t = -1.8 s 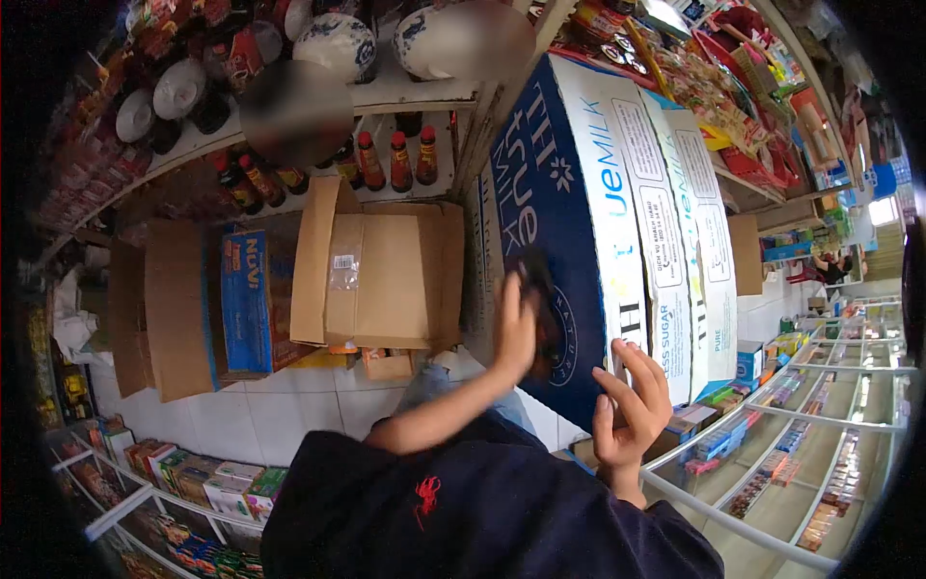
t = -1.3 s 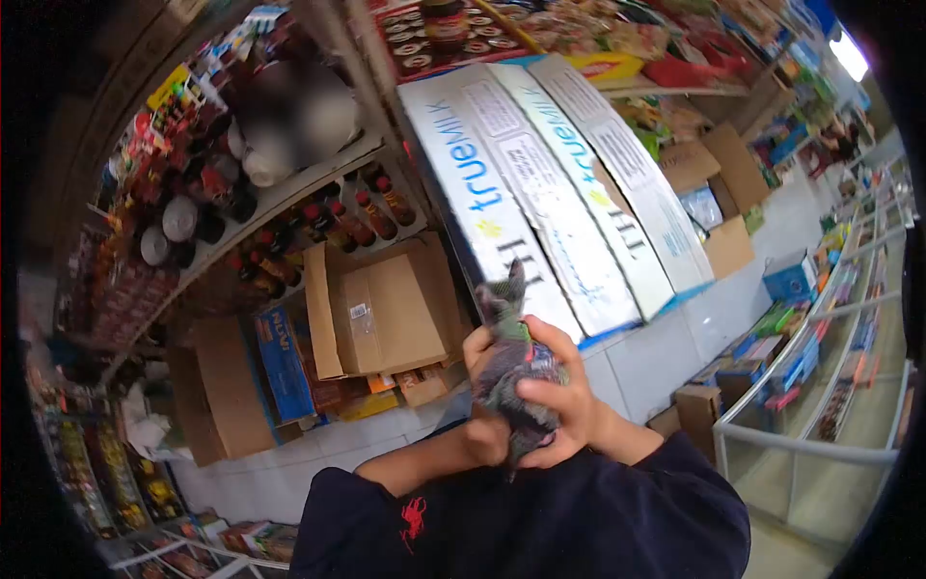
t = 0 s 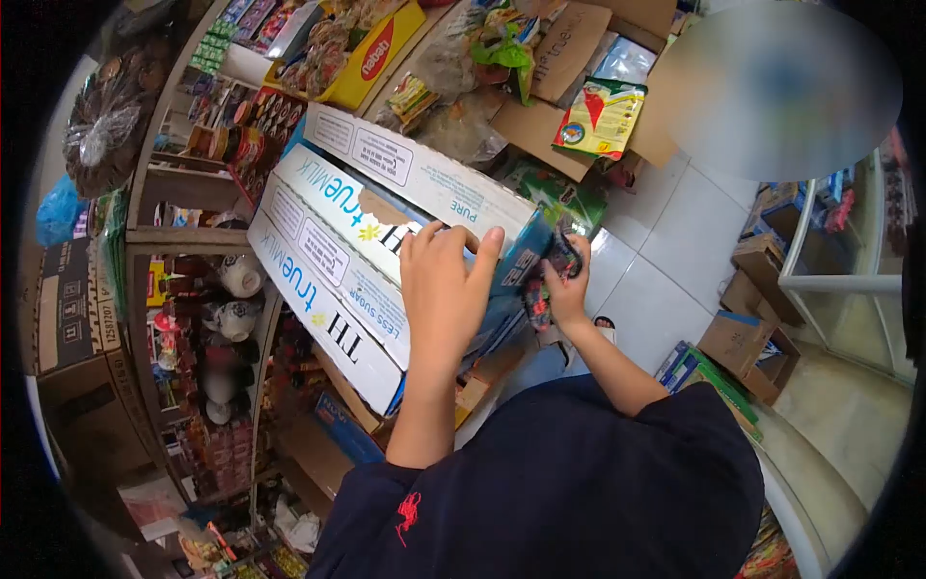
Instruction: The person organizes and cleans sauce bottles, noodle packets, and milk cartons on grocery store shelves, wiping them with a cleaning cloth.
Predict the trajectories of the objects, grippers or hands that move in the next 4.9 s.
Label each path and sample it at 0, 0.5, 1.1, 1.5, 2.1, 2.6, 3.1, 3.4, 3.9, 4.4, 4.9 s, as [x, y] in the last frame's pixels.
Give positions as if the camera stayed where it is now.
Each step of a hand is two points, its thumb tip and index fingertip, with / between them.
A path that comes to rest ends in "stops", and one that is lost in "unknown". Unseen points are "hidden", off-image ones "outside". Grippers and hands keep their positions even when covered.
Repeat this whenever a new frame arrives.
dark multicolored patterned cleaning cloth: [550, 282] [537, 194] [506, 177] [489, 172] [482, 181] [483, 179] [415, 151] [419, 150] [430, 161] [519, 171] [526, 136]
left hand: [497, 234]/[472, 251] [497, 221]/[472, 235] [517, 193]/[488, 177] [694, 208]/[691, 187] [642, 144]/[632, 127] [492, 172]/[475, 178] [490, 176]/[463, 176] [492, 169]/[470, 167] [565, 202]/[550, 185] [582, 346]/[574, 344] [578, 364]/[552, 358]
right hand: [539, 264]/[562, 238] [534, 210]/[512, 172] [497, 181]/[474, 161] [470, 169]/[456, 150] [463, 180]/[453, 165] [463, 177]/[456, 163] [401, 145]/[397, 142] [401, 143]/[393, 137] [409, 147]/[409, 144] [499, 160]/[495, 159] [493, 118]/[483, 115]

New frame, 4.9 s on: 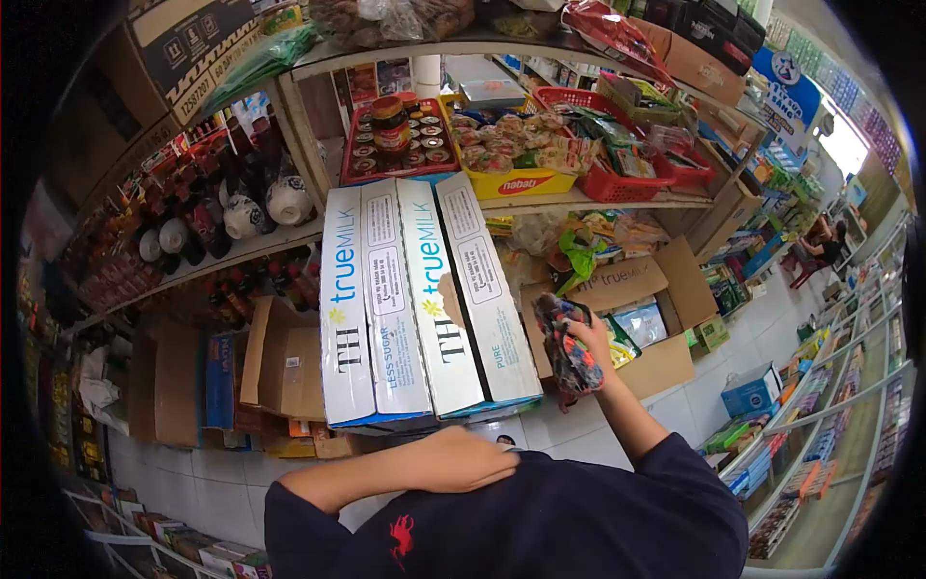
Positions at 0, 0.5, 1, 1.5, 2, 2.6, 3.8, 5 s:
dark multicolored patterned cleaning cloth: [569, 347] [610, 374] [566, 348] [494, 314] [396, 343] [378, 206] [329, 243] [368, 472]
left hand: [510, 489]/[492, 477] [606, 524]/[598, 510] outside/[673, 571] outside outside [362, 395]/[354, 386] [329, 386]/[322, 370] [368, 487]/[359, 460]
right hand: [564, 323]/[558, 314] [607, 358]/[597, 330] [559, 337]/[550, 307] [480, 304]/[471, 278] [393, 345]/[376, 323] [370, 200]/[373, 179] [310, 232]/[319, 214] [384, 486]/[361, 472]

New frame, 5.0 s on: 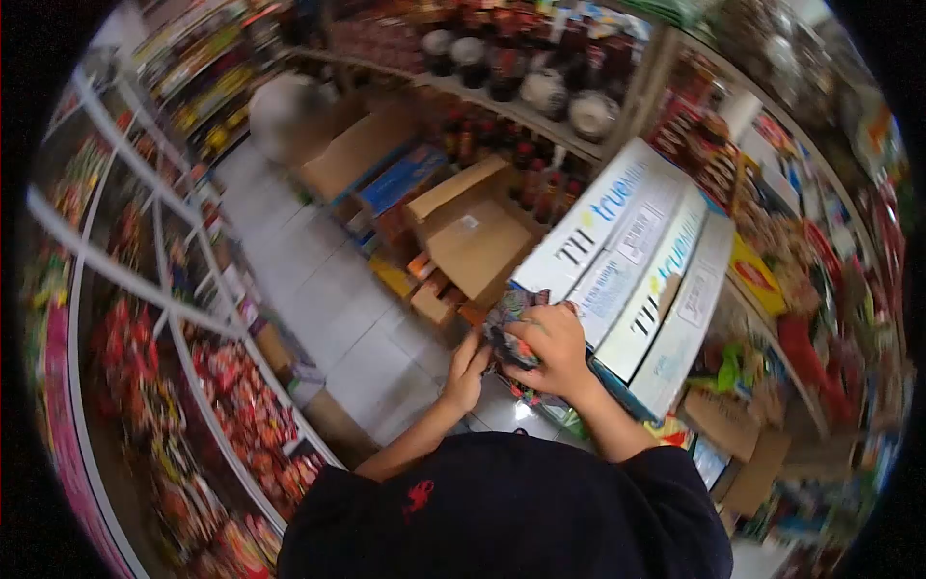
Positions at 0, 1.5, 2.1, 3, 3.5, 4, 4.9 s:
dark multicolored patterned cleaning cloth: [511, 340] [242, 254] [180, 218] [145, 251] [148, 232] [148, 213] [148, 215]
left hand: [485, 352]/[496, 327] [207, 257]/[206, 252] [167, 220]/[162, 220] [156, 248]/[149, 256] [153, 251]/[144, 260] stops
right hand: [504, 363]/[509, 334] [274, 231]/[280, 230] [191, 205]/[189, 211] [148, 239]/[139, 244] [148, 227]/[145, 231] [148, 213]/[144, 211] [147, 215]/[144, 215]

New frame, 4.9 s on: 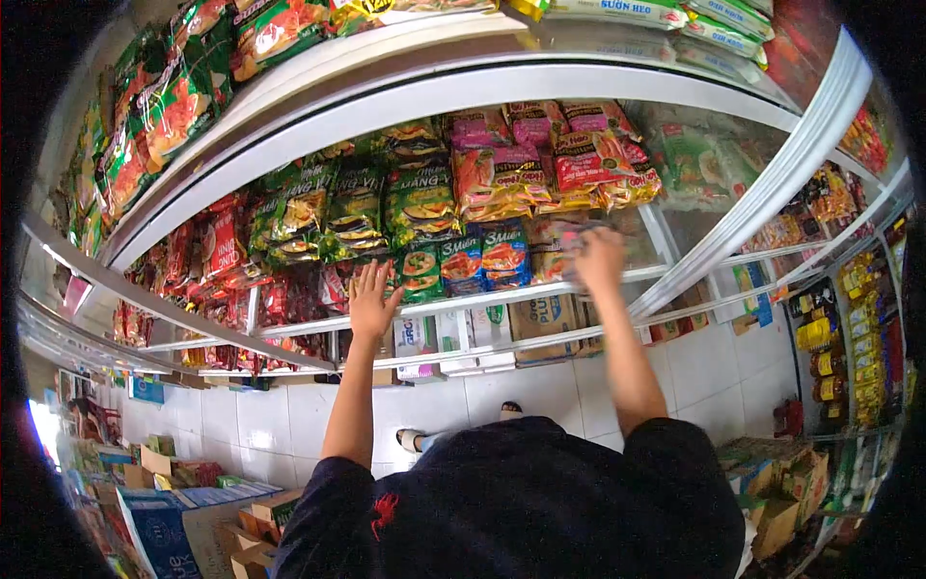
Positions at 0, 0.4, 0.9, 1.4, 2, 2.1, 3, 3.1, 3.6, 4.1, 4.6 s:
dark multicolored patterned cleaning cloth: [576, 253] [614, 249] [496, 265] [423, 260] [348, 289] [306, 300] [258, 315] [259, 307] [258, 306] [346, 298] [465, 277]
left hand: [401, 290]/[386, 262] [400, 291]/[386, 264] [400, 291]/[384, 263] [461, 297]/[446, 259] [367, 289]/[362, 290] [321, 296]/[318, 296] [270, 307]/[262, 306] [261, 302]/[259, 306] [265, 302]/[262, 306] [363, 305]/[351, 308] [473, 291]/[460, 278]
right hand: [576, 251]/[584, 238] [609, 243]/[617, 234] [505, 264]/[505, 249] [444, 259]/[447, 245] [494, 245]/[495, 245] [493, 247]/[493, 247] [489, 249]/[491, 245] [487, 248]/[491, 246] [488, 248]/[493, 245] [490, 248]/[495, 242] [499, 292]/[502, 289]

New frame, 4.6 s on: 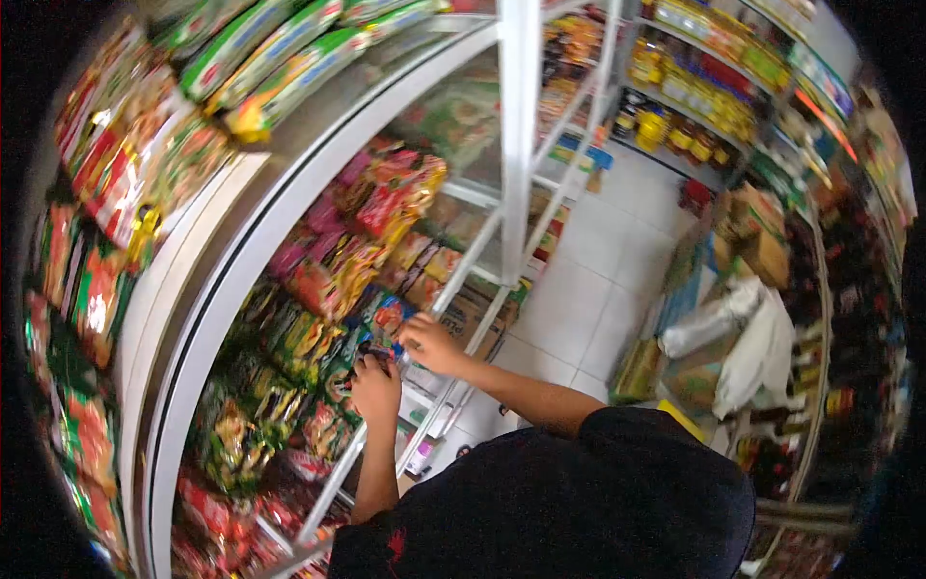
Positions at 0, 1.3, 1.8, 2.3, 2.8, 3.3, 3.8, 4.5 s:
dark multicolored patterned cleaning cloth: [376, 359] [685, 273] [697, 185] [735, 173] [760, 172] [760, 199] [776, 211] [781, 226]
left hand: [390, 362]/[373, 363] [672, 267]/[666, 263] [689, 176]/[686, 179] [747, 167]/[743, 165] [744, 157]/[741, 160] [743, 181]/[740, 184] [738, 192]/[735, 196] [754, 206]/[762, 208]
right hand: [407, 345]/[407, 341] [687, 278]/[687, 276] [696, 193]/[712, 196] [726, 174]/[726, 175] [776, 176]/[775, 178] [750, 191]/[759, 191] [773, 207]/[778, 210] [790, 229]/[791, 234]

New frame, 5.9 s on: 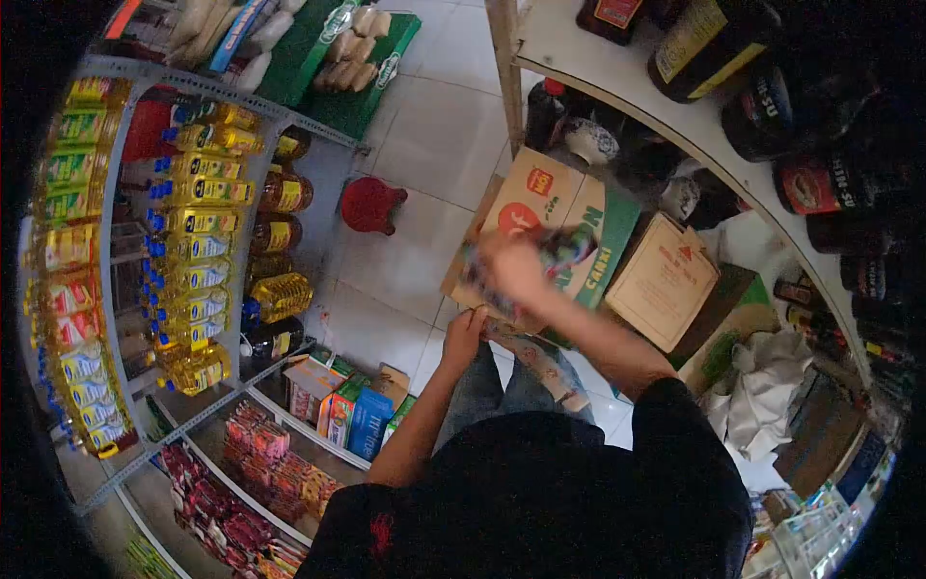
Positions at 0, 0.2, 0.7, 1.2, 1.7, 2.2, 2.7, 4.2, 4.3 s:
dark multicolored patterned cleaning cloth: [527, 263] [530, 273] [530, 283] [529, 245] [577, 199] [575, 194] [541, 263] [617, 245] [583, 294]
left hand: [483, 311]/[484, 320] [483, 309]/[484, 322] [482, 308]/[483, 322] [484, 309]/[487, 321] [482, 309]/[484, 327] [482, 310]/[481, 325] [481, 312]/[475, 325] [525, 264]/[513, 227] [523, 263]/[514, 228]
right hand: [496, 257]/[497, 245] [499, 268]/[489, 251] [497, 297]/[486, 287] [489, 238]/[487, 227] [538, 193]/[547, 179] [543, 180]/[545, 168] [504, 261]/[496, 247] [593, 227]/[598, 215] [554, 282]/[553, 267]

